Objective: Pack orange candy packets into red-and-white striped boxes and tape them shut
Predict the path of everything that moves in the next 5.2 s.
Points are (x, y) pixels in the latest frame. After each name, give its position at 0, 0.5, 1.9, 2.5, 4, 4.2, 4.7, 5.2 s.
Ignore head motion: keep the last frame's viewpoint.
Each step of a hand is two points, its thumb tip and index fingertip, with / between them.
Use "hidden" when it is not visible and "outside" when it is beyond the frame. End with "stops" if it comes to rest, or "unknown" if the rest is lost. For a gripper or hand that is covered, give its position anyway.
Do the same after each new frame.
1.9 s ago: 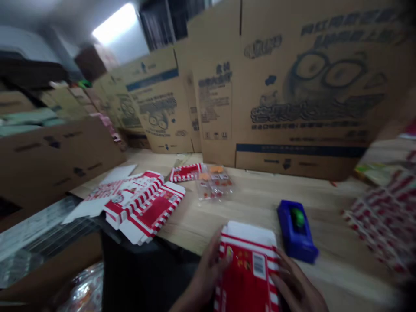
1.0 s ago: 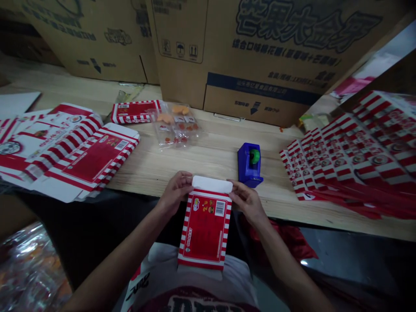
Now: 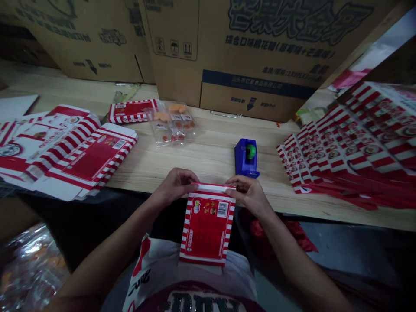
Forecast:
red-and-white striped box: (208, 225) (208, 226) (181, 218) (171, 227) (164, 177) (157, 179) (159, 185) (161, 187)
clear packet of orange candy: (181, 122) (181, 122) (181, 122) (181, 122) (206, 120) (217, 170) (218, 197) (212, 197)
left hand: (201, 189)/(200, 188) (201, 192)/(198, 194) (205, 181)/(204, 180) (202, 200)/(203, 198) (161, 196)/(175, 162) (162, 197)/(167, 163) (166, 201)/(173, 168) (166, 206)/(176, 173)
right hand: (225, 192)/(227, 186) (227, 198)/(226, 198) unknown

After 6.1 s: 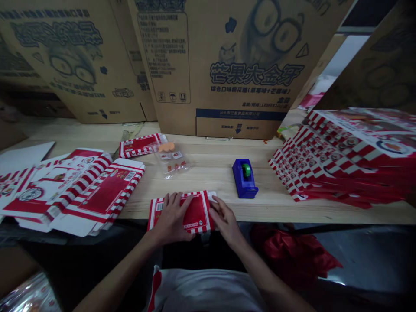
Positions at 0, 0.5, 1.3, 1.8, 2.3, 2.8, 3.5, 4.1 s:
red-and-white striped box: (182, 213) (208, 234) (218, 248) (218, 252) (219, 249) (218, 251) (217, 246) (219, 250)
left hand: (190, 230)/(191, 196) (200, 218)/(189, 195) (205, 210)/(201, 206) (207, 216)/(207, 220) (209, 210)/(207, 212) (211, 217)/(213, 213) (209, 210)/(208, 210) (213, 213)/(210, 210)
right hand: (211, 211)/(211, 200) (228, 210)/(235, 202) (230, 211)/(234, 203) (233, 214)/(230, 217) (229, 209)/(233, 215) (233, 215)/(231, 217) (252, 183)/(250, 186) (253, 199)/(251, 205)

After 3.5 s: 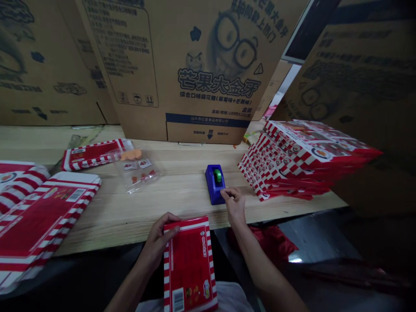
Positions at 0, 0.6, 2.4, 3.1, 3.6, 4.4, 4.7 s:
red-and-white striped box: (189, 264) (191, 268) (393, 117) hidden hidden (298, 124) (298, 124)
red-and-white striped box: (36, 224) (36, 224) (36, 224) (79, 221) (116, 219) (177, 235) (182, 255)
right hand: (223, 189)/(222, 192) (225, 205)/(223, 211) (386, 171)/(408, 169) unknown

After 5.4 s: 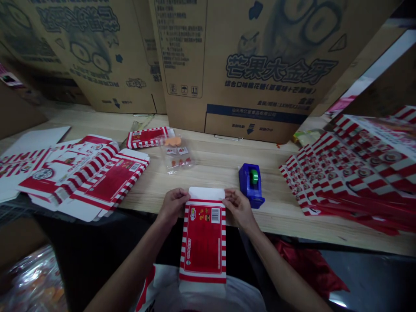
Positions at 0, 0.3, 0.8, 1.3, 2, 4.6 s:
red-and-white striped box: (204, 238) (204, 239) (204, 245) (207, 245) (208, 246) (178, 206)
left hand: (194, 196)/(190, 197) (195, 199)/(195, 196) (195, 207)/(197, 204) (198, 204)/(196, 209) (201, 207)/(200, 208) (173, 224)/(170, 191)
right hand: (223, 199)/(223, 192) (222, 201)/(220, 199) (218, 210)/(220, 209) (224, 205)/(226, 209) (261, 194)/(259, 196) (197, 195)/(193, 197)

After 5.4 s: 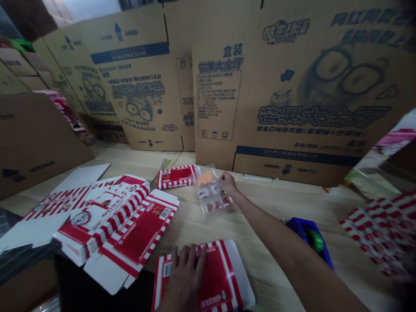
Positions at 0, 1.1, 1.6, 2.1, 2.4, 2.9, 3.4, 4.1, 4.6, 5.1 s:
red-and-white striped box: (202, 277) (195, 262) (200, 266) outside outside outside outside outside outside outside
clear packet of orange candy: (212, 191) (243, 239) hidden hidden hidden hidden hidden hidden hidden hidden
left hand: (199, 288)/(203, 246) (209, 287)/(201, 238) (217, 284)/(207, 237) (239, 297)/(228, 255) outside/(228, 262) outside/(251, 305) (254, 307)/(239, 285) (258, 310)/outside (270, 308)/(260, 309) outside
right hand: (218, 176)/(219, 178) (240, 220)/(232, 213) (233, 257)/(231, 236) (278, 292)/(284, 273) (294, 310)/(285, 275) outside outside/(282, 288) outside outside outside

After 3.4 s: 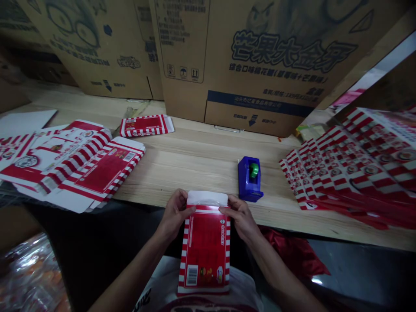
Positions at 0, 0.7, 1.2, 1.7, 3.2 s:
red-and-white striped box: (206, 244) (206, 251) (209, 251) (210, 255) (215, 261)
left hand: (196, 208)/(189, 199) (198, 209)/(196, 212) (205, 206)/(200, 208) (203, 213)/(202, 215) (218, 215)/(216, 219)
right hand: (220, 209)/(221, 198) (221, 211)/(221, 212) (224, 207)/(227, 210) (227, 216)/(223, 219) (256, 213)/(255, 219)

